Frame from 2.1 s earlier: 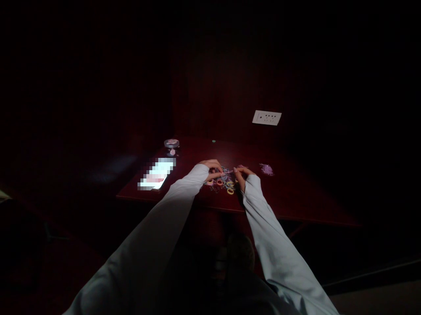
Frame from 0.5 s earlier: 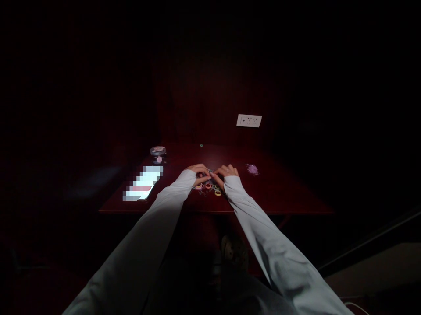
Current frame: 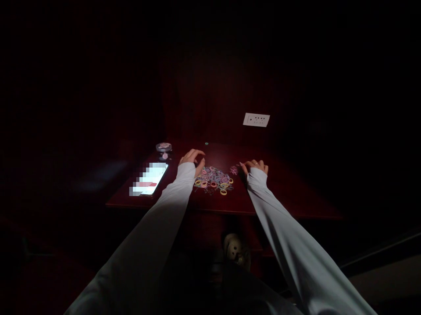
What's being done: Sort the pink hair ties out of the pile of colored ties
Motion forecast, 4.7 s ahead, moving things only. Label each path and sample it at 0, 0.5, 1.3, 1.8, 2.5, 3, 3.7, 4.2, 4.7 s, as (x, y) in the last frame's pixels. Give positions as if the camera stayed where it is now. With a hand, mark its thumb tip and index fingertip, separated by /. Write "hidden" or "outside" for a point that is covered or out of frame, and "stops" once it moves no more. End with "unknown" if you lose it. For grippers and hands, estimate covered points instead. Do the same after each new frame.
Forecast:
left hand: (203, 161)/(205, 158) (201, 160)/(203, 160) (199, 153)/(200, 163) (201, 155)/(202, 165) (202, 158)/(201, 168) (212, 166)/(210, 168) (211, 167)/(211, 172) (211, 166)/(210, 171) (215, 167)/(212, 174)
right hand: (240, 162)/(241, 167) (234, 166)/(235, 173) (208, 180)/(206, 173) (210, 178)/(209, 175) (214, 172)/(213, 172) (214, 166)/(214, 168) (214, 166)/(215, 167) (217, 163)/(219, 168) (216, 163)/(215, 166)

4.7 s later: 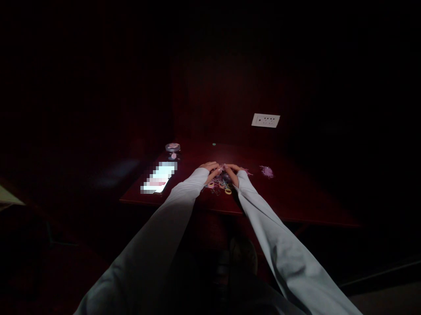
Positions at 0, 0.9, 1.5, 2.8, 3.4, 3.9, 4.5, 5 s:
small pink hair tie: (222, 167) (223, 166) (222, 168) (229, 166) (235, 164) (243, 162) (252, 160) hidden

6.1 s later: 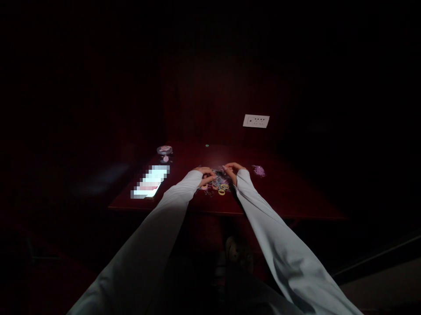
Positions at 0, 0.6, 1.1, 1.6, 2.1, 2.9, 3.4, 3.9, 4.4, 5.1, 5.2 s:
small pink hair tie: (222, 167) (246, 162) (246, 164) (233, 165) hidden hidden hidden hidden hidden hidden hidden
left hand: (215, 177)/(213, 179) (213, 176)/(212, 179) (201, 160)/(202, 169) (202, 163)/(203, 168) (210, 177)/(210, 175) (207, 177)/(207, 176) (209, 179)/(209, 177) (208, 176)/(209, 175) (208, 171)/(209, 171) (211, 175)/(212, 174) (212, 174)/(212, 174)
right hand: (222, 165)/(224, 168) (244, 158)/(242, 166) (246, 161)/(244, 165) (234, 165)/(231, 164) (219, 175)/(215, 172) (219, 178)/(215, 175) (219, 178)/(215, 176) (219, 178)/(215, 174) (219, 176)/(217, 177) (217, 170)/(220, 177) (216, 171)/(219, 178)

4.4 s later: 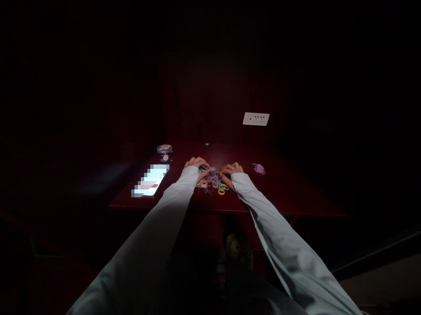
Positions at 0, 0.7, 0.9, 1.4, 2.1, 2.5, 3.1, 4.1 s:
small pink hair tie: hidden (216, 169) (216, 170) (216, 170) (218, 169) (220, 167) (238, 163) (237, 161)
right hand: (219, 174)/(217, 175) (217, 169)/(220, 175) (215, 170)/(219, 176) (216, 168)/(217, 174) (218, 168)/(219, 175) (218, 166)/(220, 173) (240, 161)/(240, 166) (238, 159)/(234, 164)

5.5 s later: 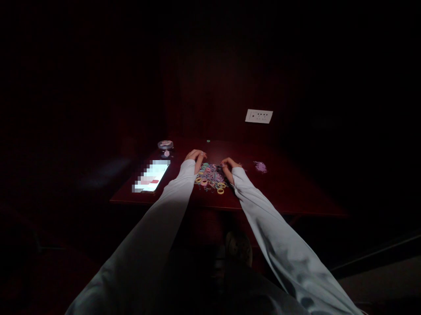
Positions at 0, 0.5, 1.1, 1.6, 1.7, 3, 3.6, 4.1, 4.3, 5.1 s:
left hand: (200, 152)/(206, 157) (193, 147)/(201, 157) (195, 148)/(201, 160) (200, 153)/(204, 162) (204, 158)/(207, 164) (205, 166)/(210, 170) (207, 168)/(210, 170) (209, 174)/(212, 172) (209, 175)/(212, 173) (210, 164)/(212, 165)
right hand: (222, 164)/(220, 166) (214, 177)/(212, 173) (216, 165)/(215, 166) (219, 165)/(217, 166) (222, 164)/(219, 165) (216, 176)/(214, 173) (213, 170)/(216, 172) (217, 165)/(220, 168) stops

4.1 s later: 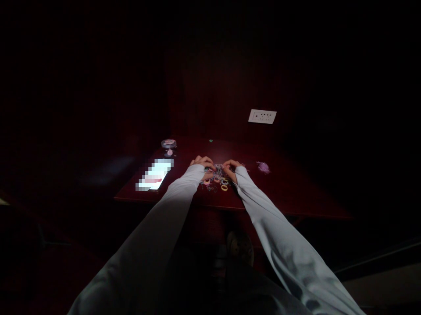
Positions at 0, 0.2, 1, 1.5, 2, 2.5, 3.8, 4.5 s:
left hand: (211, 174)/(214, 172) (211, 174)/(214, 173) (213, 164)/(214, 164) (213, 164)/(214, 164) (213, 165)/(213, 165) (215, 166)/(214, 168) (214, 161)/(213, 169) (215, 162)/(213, 171)

